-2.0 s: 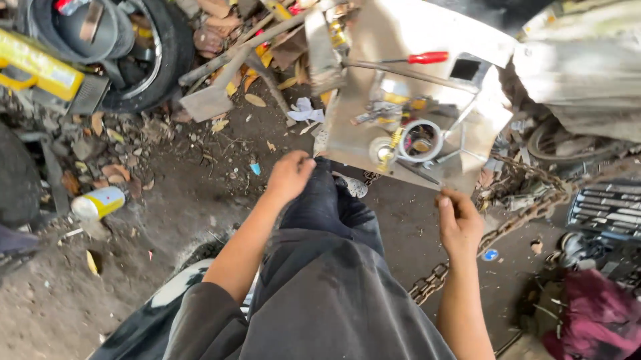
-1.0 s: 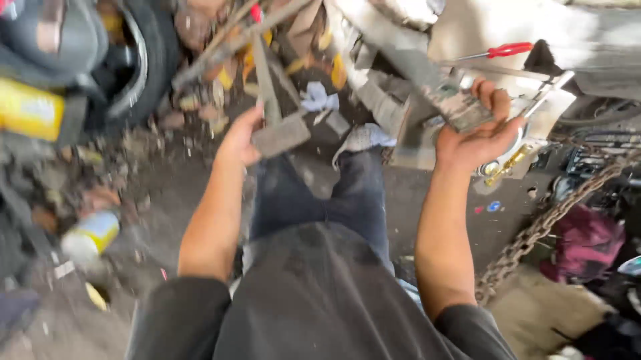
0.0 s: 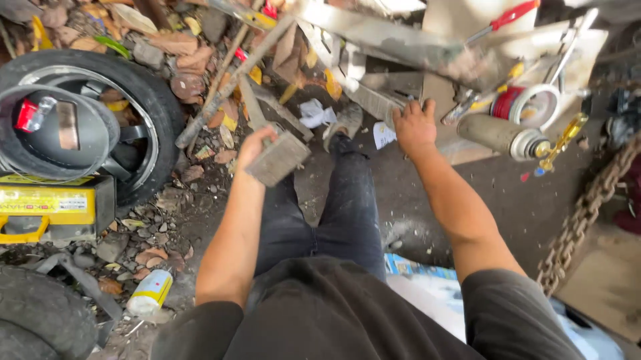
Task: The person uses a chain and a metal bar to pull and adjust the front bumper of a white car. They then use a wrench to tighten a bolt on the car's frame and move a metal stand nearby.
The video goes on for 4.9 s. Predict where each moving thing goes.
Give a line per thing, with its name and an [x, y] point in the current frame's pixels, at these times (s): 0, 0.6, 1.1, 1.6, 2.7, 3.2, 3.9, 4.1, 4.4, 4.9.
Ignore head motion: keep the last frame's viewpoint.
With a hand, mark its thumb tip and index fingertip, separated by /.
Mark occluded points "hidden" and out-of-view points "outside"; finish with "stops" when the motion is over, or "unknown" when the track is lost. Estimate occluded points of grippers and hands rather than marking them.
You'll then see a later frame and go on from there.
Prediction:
metal stand with flat plates: [292, 22] [294, 22] [304, 14] [307, 11] [300, 1] outside outside outside outside outside
left hand: [270, 128]/[272, 138] [276, 116]/[281, 119] [250, 89]/[251, 99] [210, 32]/[230, 35] [222, 57]/[235, 61] [223, 55]/[236, 61] [230, 53]/[243, 52] [242, 75]/[246, 79] [239, 80]/[243, 82] [212, 50]/[218, 52]
right hand: [401, 123]/[402, 116] [384, 118]/[384, 106] [376, 115]/[380, 110] [365, 117]/[370, 110] [428, 62]/[442, 35] [425, 99]/[461, 90] [525, 53]/[493, 17] [546, 29]/[490, 34] [531, 17]/[498, 33] [537, 28]/[515, 44]

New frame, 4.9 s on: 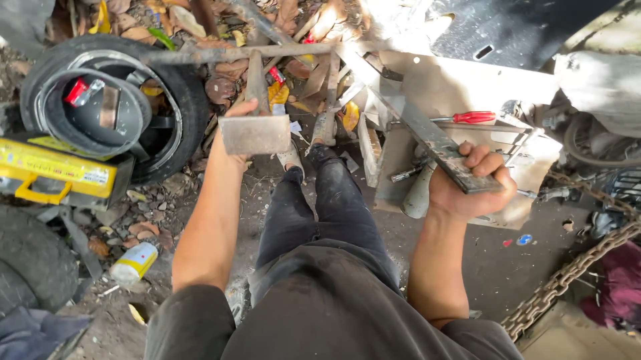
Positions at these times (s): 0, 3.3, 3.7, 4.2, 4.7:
metal stand with flat plates: [333, 52] outside outside [9, 239] [32, 220]
left hand: [252, 102]/[256, 100] outside outside [2, 331]/outside [37, 306]/[32, 304]
right hand: [505, 170]/[486, 177] outside outside outside outside

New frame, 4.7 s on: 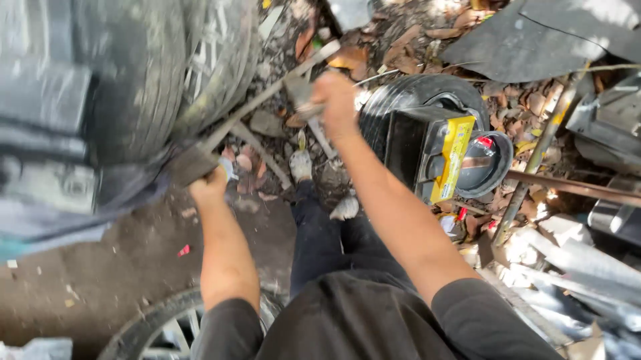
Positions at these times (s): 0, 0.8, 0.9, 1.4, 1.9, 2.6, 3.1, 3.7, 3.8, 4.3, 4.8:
metal stand with flat plates: [275, 90] [313, 197] stops
brown board loaded with tools: hidden hidden hidden hidden [489, 355] [489, 355] [502, 350] outside outside [473, 340] [463, 312]
left hand: [187, 157]/[190, 152] [251, 145]/[243, 149] [281, 147]/[271, 150] [418, 282]/[411, 274] [466, 329]/[461, 317] outside/[539, 348] outside/[534, 347] outside outside outside/[473, 359] [470, 338]/[452, 322]
right hand: [325, 76]/[320, 91] [401, 246]/[397, 240] [419, 280]/[416, 273] outside outside outside outside outside outside outside outside/[512, 353]

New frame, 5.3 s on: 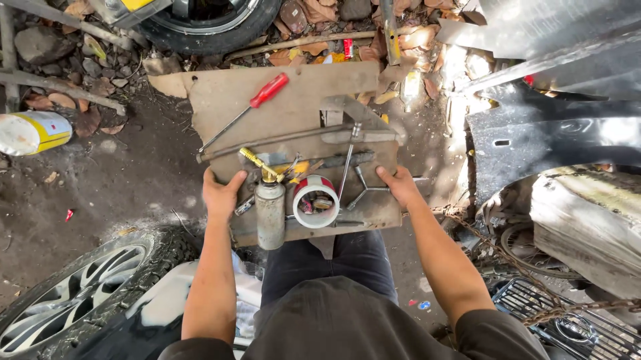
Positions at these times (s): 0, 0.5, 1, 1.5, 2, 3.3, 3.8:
brown board loaded with tools: [298, 152] [309, 94] [313, 79] [303, 88] stops
rusty chain: [576, 310] [576, 310] [576, 310] [576, 310] [576, 310] [429, 311] [412, 299]
left hand: [247, 172]/[224, 163] [260, 125]/[238, 120] [267, 101]/[243, 101] [259, 113]/[218, 106] [284, 169]/[267, 168] [557, 297]/[545, 293] [568, 285]/[549, 284]
right hand: [380, 169]/[377, 167] [386, 100]/[389, 98] [387, 79]/[391, 78] [390, 100]/[412, 82] [416, 252]/[416, 246] [545, 290]/[524, 277] [559, 292]/[543, 282]

